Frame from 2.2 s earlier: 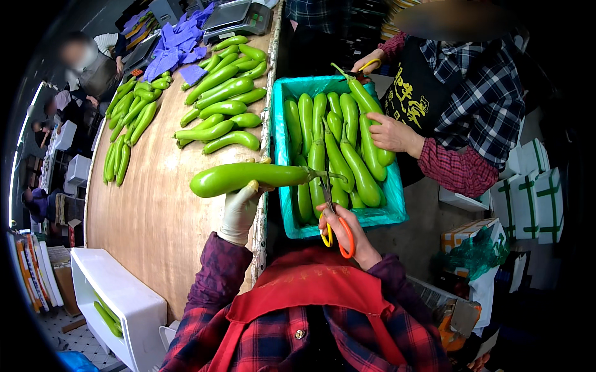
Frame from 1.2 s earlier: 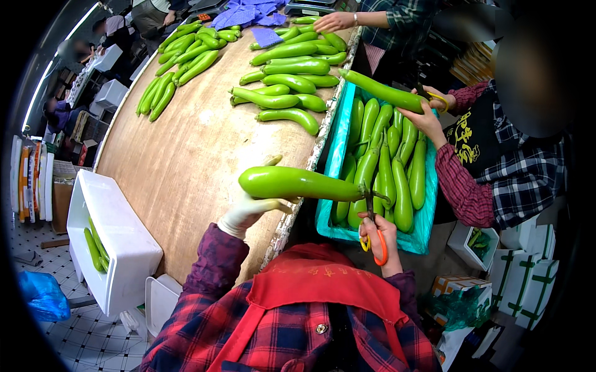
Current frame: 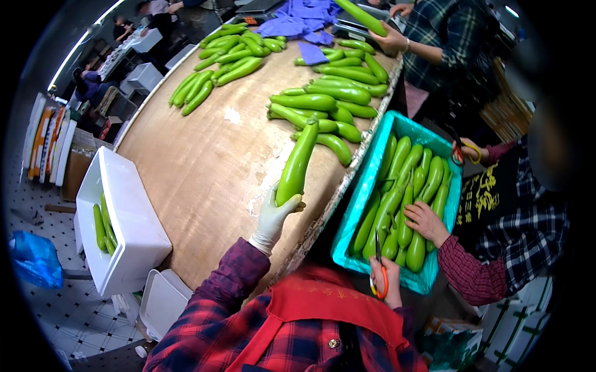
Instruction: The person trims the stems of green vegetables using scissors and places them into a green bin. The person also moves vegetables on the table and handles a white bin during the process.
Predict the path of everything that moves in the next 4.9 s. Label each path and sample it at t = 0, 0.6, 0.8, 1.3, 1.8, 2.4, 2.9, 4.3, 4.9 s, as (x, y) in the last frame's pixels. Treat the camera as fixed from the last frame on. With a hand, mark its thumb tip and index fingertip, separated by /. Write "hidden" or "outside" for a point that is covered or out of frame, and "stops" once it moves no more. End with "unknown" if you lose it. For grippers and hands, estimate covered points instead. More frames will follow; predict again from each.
orange-handled scissors: (379, 269) (377, 270) (377, 269) (380, 265) (377, 253) (376, 259) (374, 265) (391, 298) (397, 264)
long green eggplant: (298, 166) (284, 154) (282, 152) (290, 148) (265, 159) (260, 53) stops
thick green eggplant: (384, 219) (384, 219) (384, 219) (384, 219) (384, 219) (384, 219) (384, 219) (406, 204) (339, 243)
left hand: (298, 197)/(291, 183) (284, 182)/(270, 169) (262, 180)/(259, 172) (268, 142)/(268, 119) (248, 171)/(246, 164) (219, 60)/(215, 62) (295, 128)/(298, 145) (399, 225)/(394, 210) (354, 222)/(368, 241)
right hand: (371, 259)/(369, 264) (370, 262)/(366, 264) (371, 262)/(366, 264) (376, 260)/(371, 266) (456, 183)/(443, 185) (480, 183)/(465, 179) (370, 256)/(368, 257) (387, 291)/(385, 288) (392, 258)/(389, 257)

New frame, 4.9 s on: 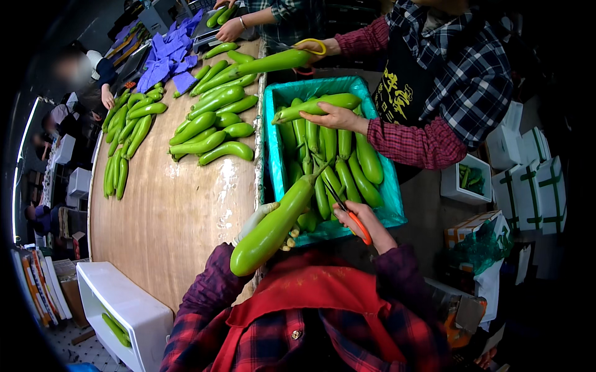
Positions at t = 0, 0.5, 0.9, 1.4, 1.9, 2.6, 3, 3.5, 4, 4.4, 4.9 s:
orange-handled scissors: (347, 214) (354, 213) (350, 225) (354, 219) (351, 237) (349, 234) (345, 236) (363, 241) (359, 237) (358, 243) (367, 249)
thick green eggplant: (273, 228) (282, 235) (277, 249) (246, 227) (199, 153) (216, 84) stops
plump green eggplant: hidden hidden hidden hidden hidden hidden (302, 196) (308, 188) (314, 181) (314, 192) (285, 214)
left hand: (274, 203)/(302, 211) (279, 208)/(310, 219) (260, 242)/(287, 251) (234, 240)/(254, 227) (199, 158)/(203, 147) (211, 103)/(210, 103) (249, 132)/(258, 134) (314, 184)/(298, 170) (331, 189)/(309, 183) (321, 186)/(303, 182) (292, 212)/(294, 207)
right hand: (336, 212)/(336, 213) (337, 207)/(342, 212) (335, 223)/(346, 227) (340, 218)/(344, 222) (340, 238)/(338, 240) (347, 235)/(343, 237) (337, 237)/(334, 239) (352, 239)/(348, 240) (351, 236)/(347, 237) (350, 242)/(345, 241) (356, 251)/(350, 247)

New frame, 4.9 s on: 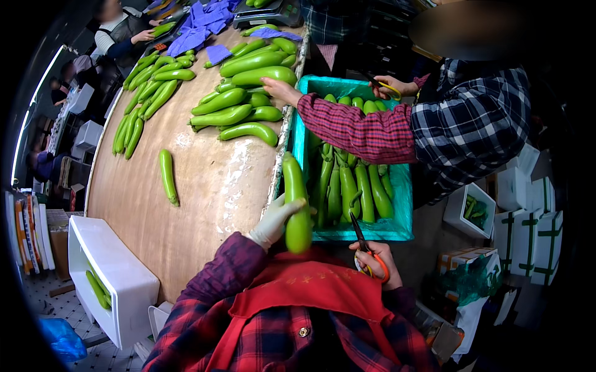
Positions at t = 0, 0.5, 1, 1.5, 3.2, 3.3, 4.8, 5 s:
orange-handled scissors: (368, 254) (350, 231) (336, 223) (343, 220) (326, 236) (325, 235) (317, 220) (320, 225)
plump green eggplant: (296, 205) (295, 211) (284, 212) (265, 214) (219, 138) (220, 132) (224, 32) (224, 32)
left hand: (304, 204)/(306, 200) (294, 242)/(284, 218) (281, 244)/(277, 216) (270, 233)/(279, 215) (206, 133)/(224, 127) (208, 126)/(225, 122) (208, 74)/(207, 72) (182, 104)/(172, 106)
right hand: (357, 254)/(352, 249) (337, 224)/(340, 217) (322, 223)/(328, 208) (328, 219)/(332, 216) (313, 238)/(311, 236) (313, 238)/(312, 236) (314, 226)/(311, 226) (315, 230)/(311, 229)

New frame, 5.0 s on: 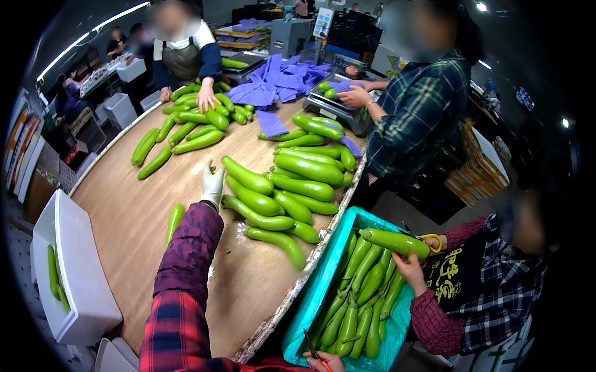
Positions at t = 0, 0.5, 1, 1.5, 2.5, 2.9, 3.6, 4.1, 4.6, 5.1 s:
orange-handled scissors: (315, 354) (315, 358) (298, 355) (307, 354) (322, 352) (317, 349) (316, 352) (311, 356) (316, 356) (307, 360)
tapered green eggplant: (247, 177) (249, 176) (249, 180) (261, 135) (306, 157) stops
slender green eggplant: (174, 223) (174, 223) (174, 223) (174, 223) (174, 223) (132, 232) (169, 219) (165, 213) (173, 210) (173, 216)
left hand: (223, 166)/(211, 159) (239, 166)/(226, 175) (245, 168)/(223, 176) (252, 122)/(259, 129) (258, 168)/(257, 160) (143, 238)/(134, 227) (172, 230)/(160, 220) (153, 226)/(165, 221) (163, 222)/(181, 213) (159, 227)/(178, 217)
right hand: (308, 357)/(305, 354) (308, 361)/(303, 356) (273, 296)/(262, 292) (383, 268)/(384, 261) (372, 314)/(364, 309) (315, 351)/(307, 354) (315, 352)/(309, 358) (308, 360)/(305, 360) (312, 363)/(307, 359) (288, 283)/(277, 285)

